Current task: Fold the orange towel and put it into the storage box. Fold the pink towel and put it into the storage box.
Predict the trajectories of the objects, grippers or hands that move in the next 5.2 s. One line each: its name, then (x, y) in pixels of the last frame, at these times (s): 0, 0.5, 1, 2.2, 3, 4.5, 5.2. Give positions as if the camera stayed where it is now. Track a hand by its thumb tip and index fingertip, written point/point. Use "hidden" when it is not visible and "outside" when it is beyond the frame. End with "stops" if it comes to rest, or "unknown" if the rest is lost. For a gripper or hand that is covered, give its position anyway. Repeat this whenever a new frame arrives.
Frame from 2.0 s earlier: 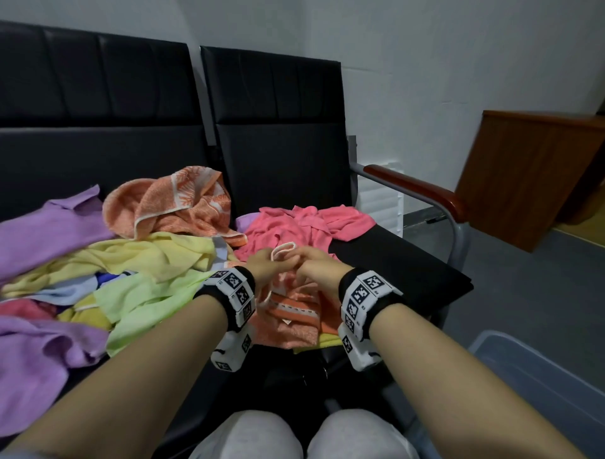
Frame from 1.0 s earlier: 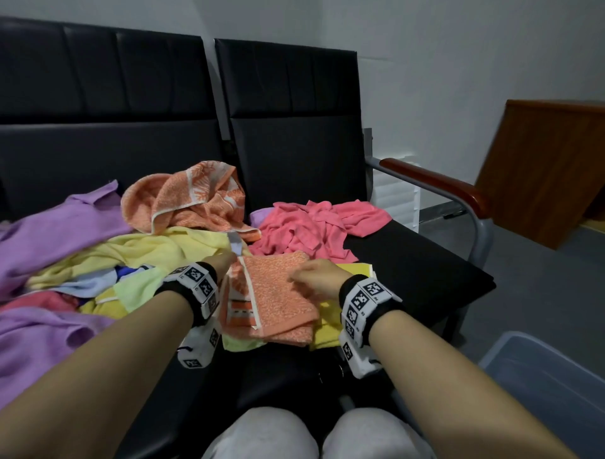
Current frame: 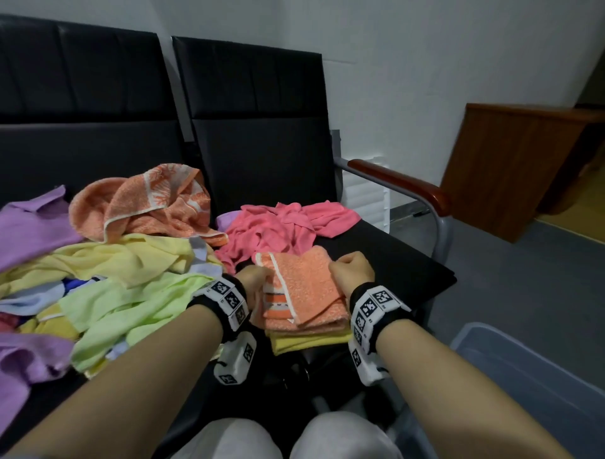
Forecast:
orange towel with white trim: (302, 289) (315, 291) (330, 276) (320, 275) (355, 272) (499, 410) (487, 427)
folded yellow towel: (308, 341) (329, 331) hidden (336, 303) (374, 309) (497, 456) (482, 448)
left hand: (275, 279)/(282, 285) (305, 286)/(307, 294) (309, 273)/(311, 271) (271, 259)/(274, 259) (345, 280)/(337, 288) (481, 403)/(464, 385) (475, 396)/(463, 392)
right hand: (332, 263)/(334, 263) (324, 265)/(324, 261) (323, 243)/(318, 247) (305, 234)/(303, 235) (374, 274)/(387, 277) (524, 415)/(524, 430) (498, 433)/(503, 441)

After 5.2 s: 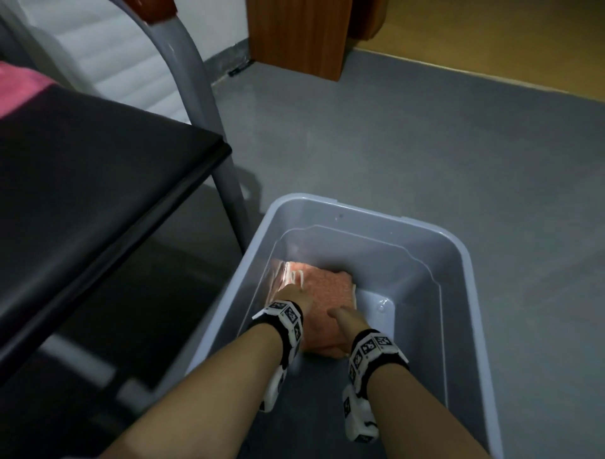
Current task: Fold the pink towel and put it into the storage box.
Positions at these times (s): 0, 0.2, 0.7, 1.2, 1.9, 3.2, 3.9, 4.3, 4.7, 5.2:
orange towel with white trim: (321, 305) (320, 312) (171, 423) stops
folded yellow towel: (297, 373) (286, 383) (247, 418) hidden hidden hidden hidden hidden hidden hidden
left hand: (300, 286)/(292, 283) (315, 290)/(311, 289) (214, 278)/(220, 287) outside outside outside outside unknown
right hand: (329, 311)/(338, 309) (329, 303)/(329, 306) (221, 285)/(215, 287) outside outside outside outside outside outside outside

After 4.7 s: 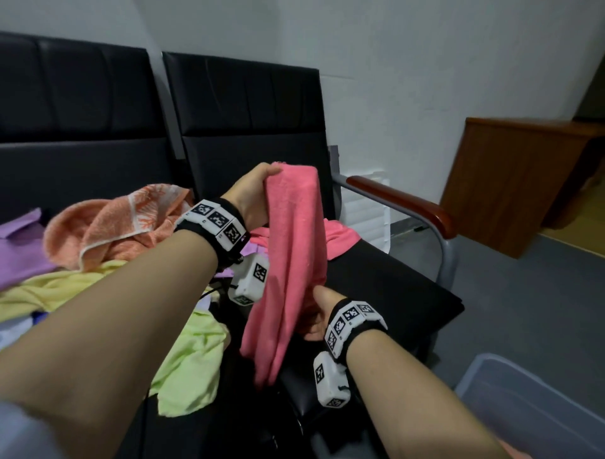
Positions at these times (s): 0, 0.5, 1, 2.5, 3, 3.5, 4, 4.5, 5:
plain pink towel: (291, 260) (290, 258) (279, 260) (291, 246) (286, 264) (299, 274) (303, 307) (309, 307) (304, 303)
left hand: (282, 169)/(293, 179) (241, 143)/(249, 138) (184, 133)/(189, 151) (141, 78)/(142, 71) (165, 113)/(168, 112) (223, 208)/(224, 210) (231, 274)/(226, 279) (258, 304)/(253, 301) (304, 304)/(293, 305)
right hand: (304, 286)/(292, 307) (342, 257)/(338, 262) (373, 185)/(380, 194) (418, 156)/(427, 156) (413, 146)/(415, 149) (375, 214)/(372, 217) (368, 287)/(374, 293) (366, 314)/(372, 316) (367, 301)/(372, 301)

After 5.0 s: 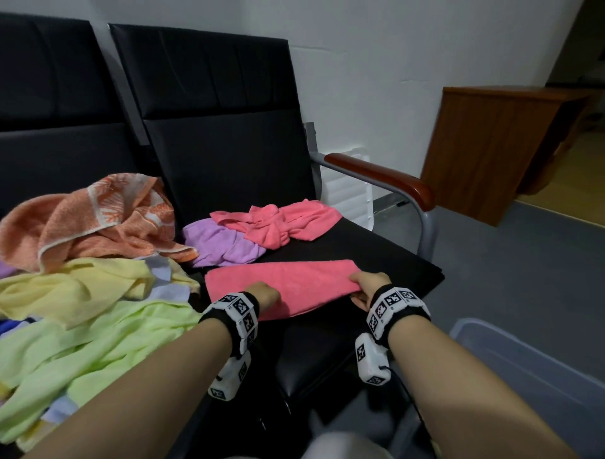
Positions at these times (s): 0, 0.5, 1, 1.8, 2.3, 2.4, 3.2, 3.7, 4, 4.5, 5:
plain pink towel: (288, 286) (326, 289) (314, 299) (313, 297) (318, 301) (325, 299) (457, 335) (510, 399) (499, 414) (488, 419) (488, 421)
left hand: (286, 287)/(276, 289) (334, 305)/(330, 307) (282, 298)/(280, 300) (282, 302)/(256, 304) (306, 303)/(292, 295) (310, 297)/(298, 291) (433, 317)/(421, 312) (486, 378)/(477, 373) (474, 385)/(462, 382) (460, 399)/(457, 391) (473, 395)/(473, 396)
right hand: (349, 279)/(354, 279) (391, 261)/(392, 258) (331, 258)/(332, 258) (355, 277)/(346, 278) (340, 286)/(357, 289) (347, 286)/(359, 289) (487, 335)/(489, 341) (541, 401)/(540, 407) (529, 410)/(527, 418) (511, 428)/(504, 428) (509, 443)/(500, 430)

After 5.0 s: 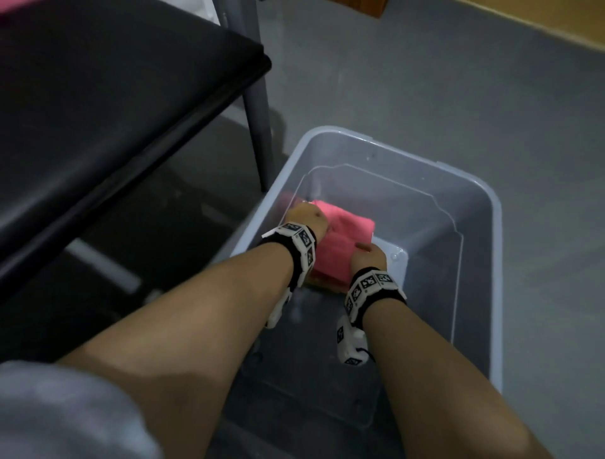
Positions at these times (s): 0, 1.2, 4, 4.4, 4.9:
plain pink towel: (338, 241) hidden (256, 282) stops
pink towel with pale stripe: (11, 4) (11, 4) (29, 37) (17, 39) (6, 38)
left hand: (321, 221)/(323, 221) outside unknown
right hand: (358, 254)/(352, 244) outside outside outside outside

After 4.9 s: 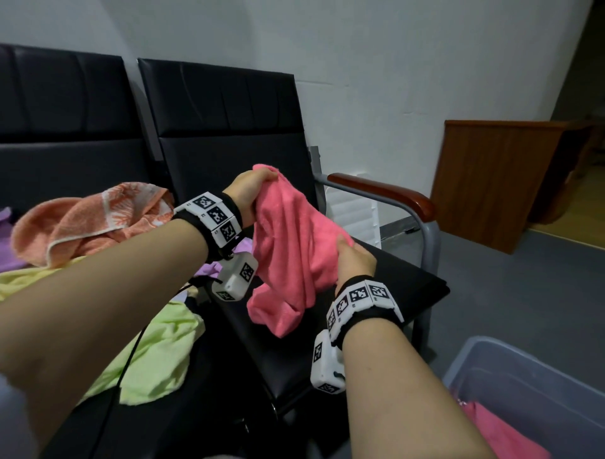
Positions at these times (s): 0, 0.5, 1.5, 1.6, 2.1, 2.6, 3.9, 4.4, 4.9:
pink towel with pale stripe: (291, 251) (291, 253) (275, 269) (278, 273) (284, 286) (270, 261) (242, 215) (230, 219) (236, 191)
left hand: (276, 176)/(281, 177) (251, 175)/(247, 174) (211, 189)/(216, 193) (210, 206)/(217, 198) (194, 236)/(203, 224) (189, 171)/(187, 174) (104, 5)/(105, 16) (104, 30)/(89, 13) outside
right hand: (336, 240)/(336, 244) (375, 196)/(372, 204) (397, 187)/(402, 189) (397, 191)/(408, 185) (380, 226)/(385, 214) (366, 197)/(370, 198) (392, 90)/(386, 88) (398, 95)/(394, 97) (415, 53)/(404, 57)

